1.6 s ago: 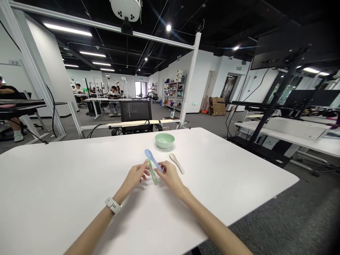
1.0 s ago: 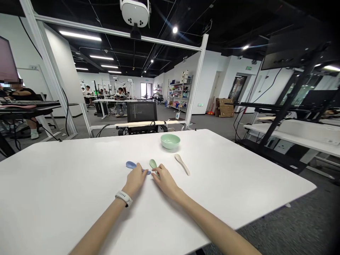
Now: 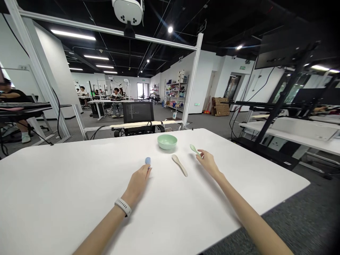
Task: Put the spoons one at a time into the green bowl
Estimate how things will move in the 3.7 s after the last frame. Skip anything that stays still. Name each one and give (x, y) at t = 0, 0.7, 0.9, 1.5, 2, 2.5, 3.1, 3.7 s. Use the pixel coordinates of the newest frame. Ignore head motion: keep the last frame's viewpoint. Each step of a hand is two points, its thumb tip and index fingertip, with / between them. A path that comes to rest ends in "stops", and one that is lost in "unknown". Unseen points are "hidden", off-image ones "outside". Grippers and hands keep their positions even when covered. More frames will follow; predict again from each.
blue spoon: (148, 164) (143, 166) (147, 168) (143, 168) (150, 168) stops
green spoon: (195, 150) (200, 156) stops
left hand: (150, 169)/(151, 168) (145, 172)/(146, 169) (149, 176)/(151, 172) (148, 178)/(147, 169) (155, 179)/(153, 170) stops
right hand: (197, 155)/(196, 151) (202, 160)/(201, 158) (202, 160)/(200, 158) (201, 159)/(201, 159) stops

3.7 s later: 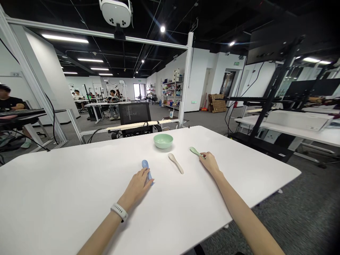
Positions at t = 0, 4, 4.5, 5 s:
beige spoon: (176, 163) (176, 163) (176, 163) (165, 142)
right hand: (200, 156)/(199, 155) (181, 153)/(180, 150) (184, 155)/(182, 156) (167, 139)/(168, 141)

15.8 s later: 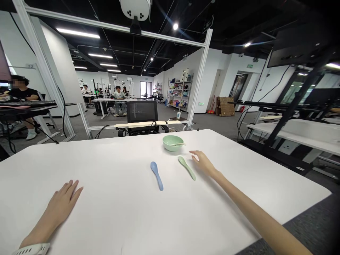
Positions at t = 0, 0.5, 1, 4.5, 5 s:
beige spoon: (178, 145) (178, 145) (177, 145) (211, 161) (211, 161)
right hand: (193, 156)/(188, 153) (193, 165)/(188, 162) (181, 142)/(179, 142) (201, 167)/(189, 162) (185, 167)/(181, 161)

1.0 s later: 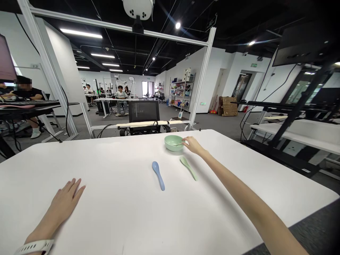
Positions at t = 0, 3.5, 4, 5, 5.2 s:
blue spoon: (158, 175) (158, 175) (158, 175) (156, 168) (168, 166)
green spoon: (189, 168) (189, 168) (184, 163) (148, 172) (154, 175)
beige spoon: (178, 145) (214, 162) stops
left hand: (80, 189)/(79, 182) (79, 187)/(78, 181) (127, 171)/(128, 170) (148, 168)/(148, 178) (152, 168)/(153, 177)
right hand: (183, 142)/(181, 142) (204, 168)/(191, 162) (186, 167)/(183, 161) (160, 176)/(156, 165) (171, 171)/(167, 161)

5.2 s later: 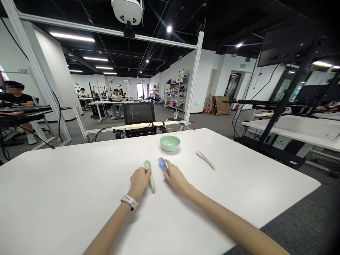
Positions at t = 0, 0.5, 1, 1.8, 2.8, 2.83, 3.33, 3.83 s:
blue spoon: (164, 166) (180, 165) stops
right hand: (167, 171)/(163, 162) (182, 168)/(180, 159) (183, 169)/(181, 158) (183, 168)/(181, 158) (183, 168)/(181, 159) (183, 168)/(181, 159) (182, 168)/(181, 159) (185, 166)/(183, 159)

